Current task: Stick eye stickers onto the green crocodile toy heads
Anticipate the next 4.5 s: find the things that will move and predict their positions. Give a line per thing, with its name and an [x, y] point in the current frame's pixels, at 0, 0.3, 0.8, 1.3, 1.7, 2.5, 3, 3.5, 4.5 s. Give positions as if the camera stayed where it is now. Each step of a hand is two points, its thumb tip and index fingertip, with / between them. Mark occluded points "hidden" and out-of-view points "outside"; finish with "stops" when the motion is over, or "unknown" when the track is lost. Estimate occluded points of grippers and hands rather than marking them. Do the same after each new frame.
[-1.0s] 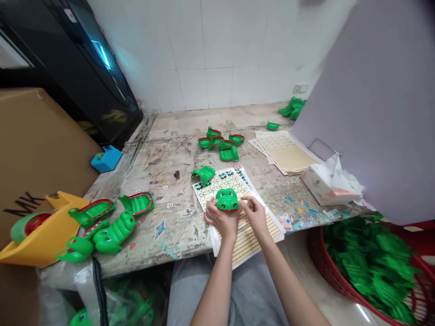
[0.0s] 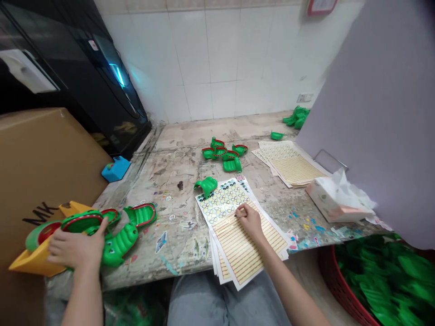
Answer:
green crocodile toy head: [83, 224] [106, 216] [102, 224] stops
green crocodile toy head: [207, 187] [207, 187] [204, 184] [219, 212] [252, 193] [245, 204] [235, 213] [229, 215] [227, 216]
sheet of eye stickers: [237, 229] [237, 229] [237, 229] [270, 243] [270, 241] [244, 221] [240, 228] stops
left hand: [105, 217]/[58, 227] [116, 206]/[86, 209] [205, 188]/[201, 189] [211, 212]/[211, 208] [244, 235]/[237, 222] [223, 205]/[216, 199] [230, 233]/[213, 215] [237, 222]/[221, 214] [237, 222]/[218, 217]
right hand: [238, 212]/[238, 213] [238, 212]/[237, 213] [238, 209]/[238, 212] [231, 214]/[226, 207] [257, 198]/[257, 198] [250, 207]/[250, 206] [235, 221]/[242, 215] [232, 227]/[233, 216] [213, 186]/[217, 187]

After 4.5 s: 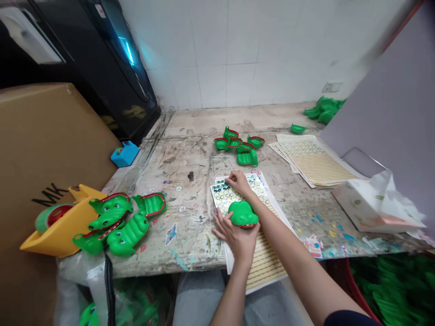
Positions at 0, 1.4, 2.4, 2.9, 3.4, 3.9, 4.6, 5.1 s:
right hand: [226, 179]/[230, 181] [241, 205]/[243, 206] [232, 204]/[237, 186] [236, 182]/[241, 183] [232, 182]/[237, 183] [235, 180]/[244, 181] [248, 209]/[249, 208] [245, 207]/[252, 204]

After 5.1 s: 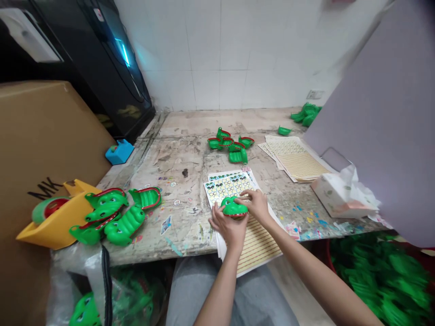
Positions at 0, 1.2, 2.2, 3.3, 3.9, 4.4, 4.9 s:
right hand: [235, 198]/[241, 196] [219, 180]/[225, 181] [222, 180]/[227, 181] [233, 207]/[236, 208] [231, 174]/[233, 176] [227, 178]/[231, 181] [223, 183]/[229, 181]

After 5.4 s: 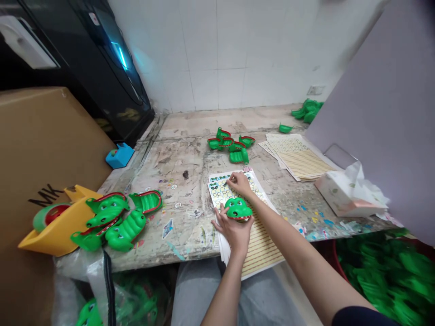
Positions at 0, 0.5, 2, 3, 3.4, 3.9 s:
green crocodile toy head: [238, 209] [237, 207] [236, 207] [169, 207] [143, 207] [145, 215]
green crocodile toy head: [239, 156] [239, 156] [239, 156] [239, 155] [248, 173] [246, 216]
right hand: [228, 181]/[231, 181] [225, 183]/[231, 181] [242, 219]/[246, 211] [242, 151]/[245, 151] [253, 168]/[253, 170] [248, 205]/[255, 209]

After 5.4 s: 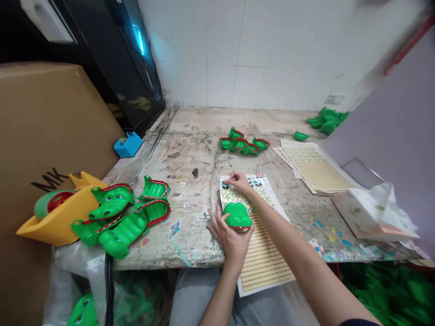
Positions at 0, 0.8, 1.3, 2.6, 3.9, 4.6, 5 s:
right hand: [223, 181]/[232, 182] [221, 187]/[222, 189] [207, 190]/[213, 184] [231, 204]/[238, 191] [229, 181]/[232, 182] [235, 187]/[238, 187] [241, 205]/[242, 204]

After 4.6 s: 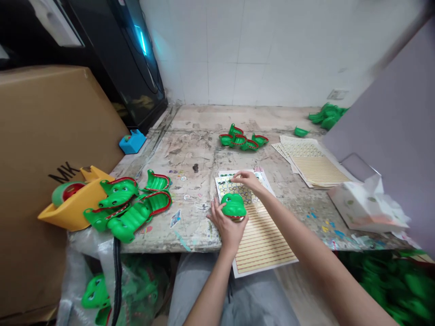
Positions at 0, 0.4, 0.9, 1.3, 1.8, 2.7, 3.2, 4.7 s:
right hand: [232, 180]/[235, 181] [237, 197]/[238, 196] [236, 197]/[239, 196] [231, 178]/[238, 176] [223, 178]/[227, 180] [222, 183]/[226, 182] [230, 209]/[232, 209] [227, 179]/[231, 181]

